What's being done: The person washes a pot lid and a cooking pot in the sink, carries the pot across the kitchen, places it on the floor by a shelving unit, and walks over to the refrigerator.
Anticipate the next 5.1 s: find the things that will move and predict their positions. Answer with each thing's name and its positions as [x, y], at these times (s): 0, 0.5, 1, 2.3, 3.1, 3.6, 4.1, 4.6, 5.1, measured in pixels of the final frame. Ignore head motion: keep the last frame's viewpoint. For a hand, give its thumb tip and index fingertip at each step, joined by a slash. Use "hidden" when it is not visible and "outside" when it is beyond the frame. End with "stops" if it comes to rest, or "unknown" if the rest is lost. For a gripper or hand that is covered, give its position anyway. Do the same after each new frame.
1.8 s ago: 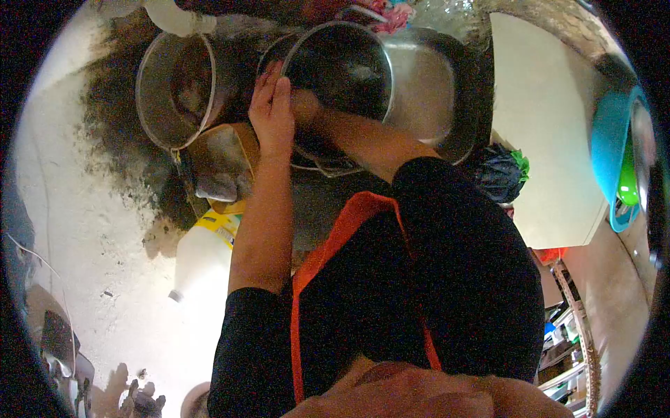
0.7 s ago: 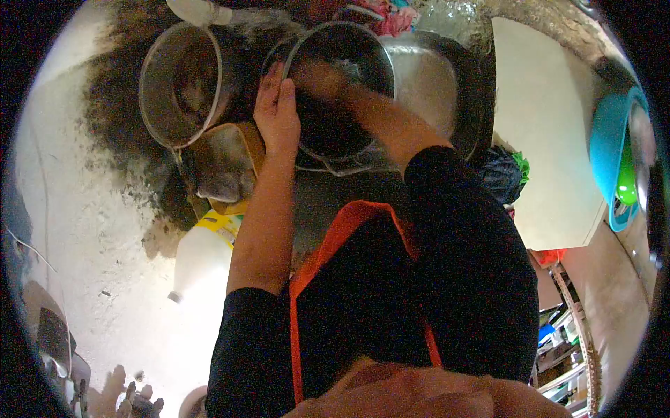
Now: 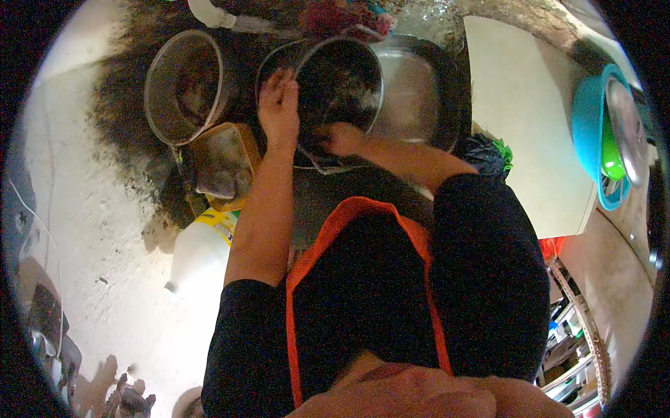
metal cooking pot with dark interior: [337, 94] [338, 88] [338, 90] [315, 94] [320, 94] [319, 101] [311, 102] stops
left hand: [292, 83]/[291, 72] [297, 71]/[295, 62] [284, 71]/[285, 57] [276, 63]/[278, 47] [291, 52]/[293, 42] [297, 59]/[295, 51] [266, 84]/[270, 57] stops
right hand: [322, 140]/[320, 136] [293, 114]/[296, 114] [311, 34]/[305, 38] [290, 123]/[287, 111] [295, 109]/[297, 110] [299, 44]/[285, 44] [311, 116]/[311, 106] [278, 108]/[278, 94] [292, 106]/[288, 94]

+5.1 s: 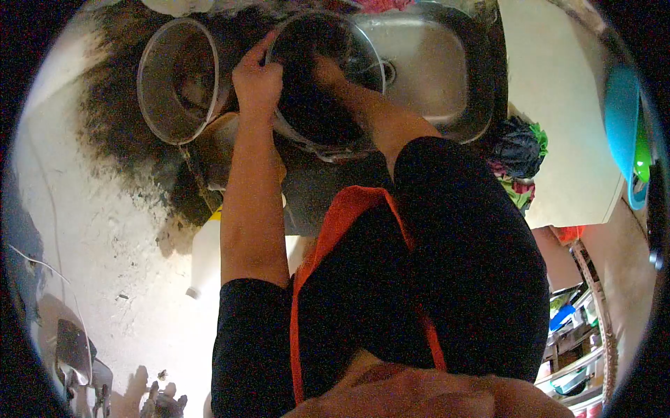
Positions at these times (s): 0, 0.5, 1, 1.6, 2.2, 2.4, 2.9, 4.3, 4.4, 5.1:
metal cooking pot with dark interior: [326, 80] [325, 81] [323, 79] [323, 80] [338, 71] [334, 80] [334, 64] [355, 76] [355, 73] [350, 72]
dark scouring pad: hidden hidden hidden hidden hidden [330, 115] hidden [384, 69] [370, 43] [342, 8]
left hand: [272, 66]/[273, 35] [271, 63]/[271, 33] [271, 59]/[274, 27] [271, 61]/[273, 30] [300, 35]/[289, 24] [284, 57]/[289, 35] [383, 171]/[416, 147] [277, 40]/[272, 38] [284, 73]/[278, 75] [284, 78]/[277, 77]
right hand: [304, 83]/[298, 70] [301, 100]/[296, 90] [290, 97]/[284, 88] [314, 78]/[309, 73] [287, 68]/[280, 69] [331, 125]/[333, 117] [381, 25]/[362, 14] [371, 34]/[359, 46] [371, 22]/[363, 28] [322, 13]/[329, 12]

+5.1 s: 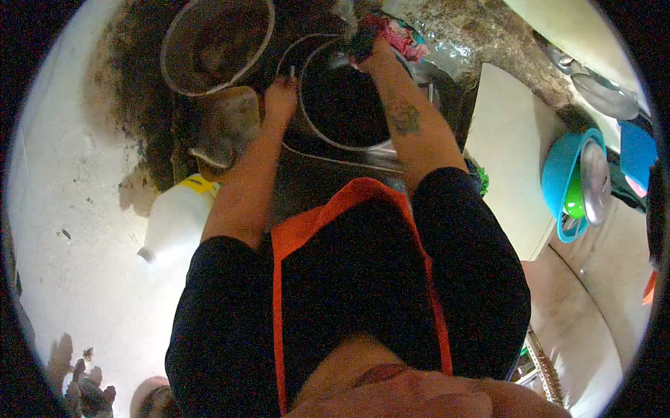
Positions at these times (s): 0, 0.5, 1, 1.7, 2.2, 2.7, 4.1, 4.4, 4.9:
pink cloth: [402, 40] hidden hidden hidden hidden [470, 86] [451, 74] [448, 50] [434, 72]
dark scouring pad: [361, 44] [342, 43] hidden hidden hidden [177, 125] stops
left hand: [295, 80]/[287, 78] [321, 15]/[345, 15] [352, 30]/[353, 29] [179, 121]/[156, 119] [270, 47]/[267, 38] [454, 88]/[462, 70] [447, 68]/[449, 55] [433, 62]/[430, 35] [421, 54]/[417, 43]
right hand: [350, 42]/[353, 43] outside/[333, 1] outside [367, 25]/[369, 25] [398, 60]/[401, 58] [489, 90]/[478, 79] [461, 69]/[457, 65] [470, 48]/[474, 54] [450, 66]/[455, 55]

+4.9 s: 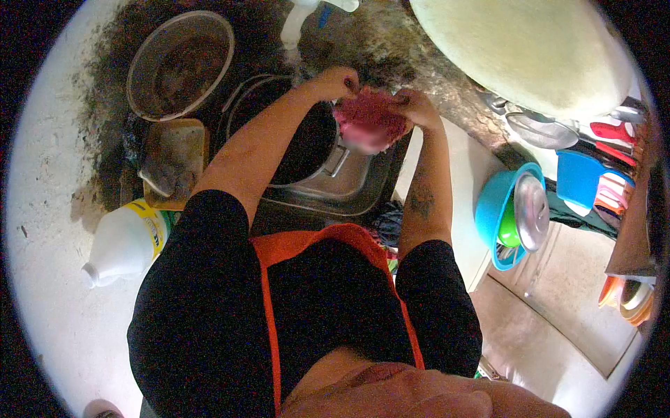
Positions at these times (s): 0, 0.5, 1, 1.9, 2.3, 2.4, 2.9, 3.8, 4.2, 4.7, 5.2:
metal cooking pot with dark interior: [291, 134] [291, 134] [285, 138] [299, 145] [291, 143] [287, 142] [290, 138] [285, 135] [289, 132] [300, 131] [297, 139]
pink cloth: [370, 118] [371, 69] stops
left hand: [358, 101]/[356, 91] [313, 64]/[314, 66] [261, 107]/[249, 98] [307, 65]/[311, 65] [281, 206]/[290, 203] [255, 196]/[267, 191] [243, 148]/[239, 146] [268, 100]/[258, 98] [275, 101]/[264, 98] [283, 103]/[272, 95] [290, 112]/[280, 107]
right hand: [384, 113]/[391, 102] [339, 74]/[348, 59] [292, 39]/[282, 47] [291, 30]/[280, 37] [296, 26]/[286, 41] [296, 27]/[286, 39] [288, 34]/[274, 43] [309, 93]/[322, 92] [310, 99]/[324, 94] [248, 156]/[245, 141] [313, 146]/[325, 135]

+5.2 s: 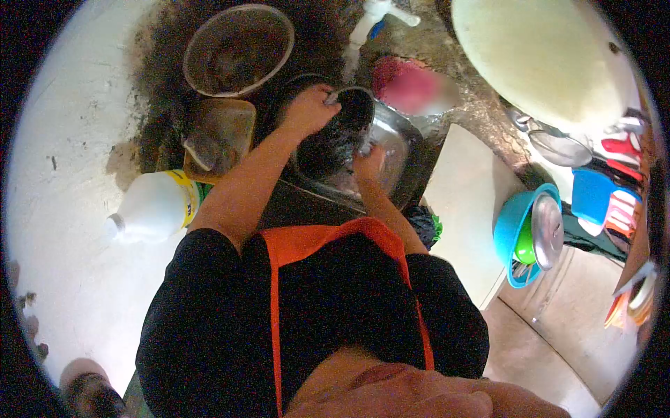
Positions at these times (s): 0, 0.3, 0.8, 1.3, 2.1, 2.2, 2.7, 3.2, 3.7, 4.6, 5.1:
metal cooking pot with dark interior: [340, 136] [360, 109] [374, 118] [394, 137] [429, 202] [431, 201] [438, 201] [444, 210] [432, 219] [430, 229] [412, 229]
left hand: [340, 108]/[331, 102] [370, 183]/[373, 176] [369, 232]/[381, 224] [416, 127]/[406, 112] [384, 33]/[401, 15] [362, 36]/[374, 21] [419, 217]/[414, 199] [409, 230]/[410, 228] [401, 244]/[402, 238] [322, 185]/[323, 156] [222, 226]/[218, 215]
right hand: [352, 146]/[364, 138] [365, 139]/[361, 134] [390, 143]/[386, 134] [455, 196]/[454, 186] [427, 253]/[429, 240] [406, 252]/[411, 241] [404, 305]/[416, 303] [336, 354]/[337, 354] [371, 355]/[373, 351] [463, 286]/[480, 267] [552, 252]/[549, 251]

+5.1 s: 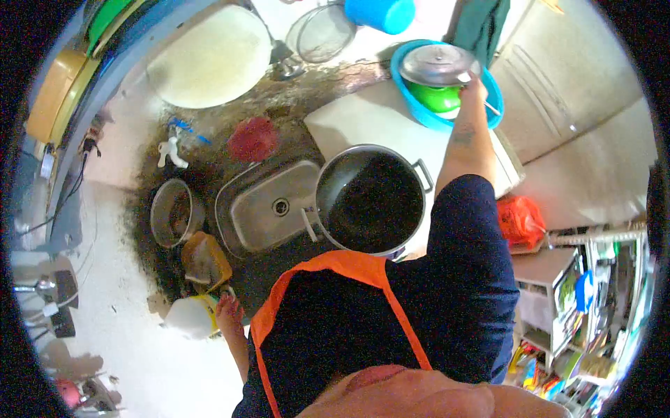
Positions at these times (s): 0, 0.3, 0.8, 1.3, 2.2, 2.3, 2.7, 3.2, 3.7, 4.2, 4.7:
metal cooking pot with dark interior: [370, 201] [370, 201] [370, 201] [370, 201] [358, 199] [360, 204] [456, 199] [511, 282] [497, 335] [486, 376] [500, 384]
round aluminium pot lid: [439, 65] [439, 61] [462, 117] [354, 201] [360, 179] [368, 180] [487, 228] [528, 298] [514, 337] [500, 379] [513, 385]
left hand: [228, 297]/[225, 294] [226, 286]/[224, 282] [256, 247]/[257, 240] [267, 244]/[270, 237] [306, 195]/[310, 192] [310, 198]/[314, 191] [439, 213]/[441, 203] [533, 260]/[535, 258] [539, 298]/[535, 300] [532, 283]/[527, 281] [535, 300]/[534, 303]
right hand: [468, 70]/[468, 73] [472, 59]/[466, 53] [497, 126]/[491, 117] [350, 248]/[355, 240] [439, 270]/[443, 257] [455, 284]/[458, 275] [516, 316]/[511, 307] [527, 329]/[524, 327] [502, 361]/[500, 361] [490, 394]/[489, 394] [505, 399]/[504, 398]

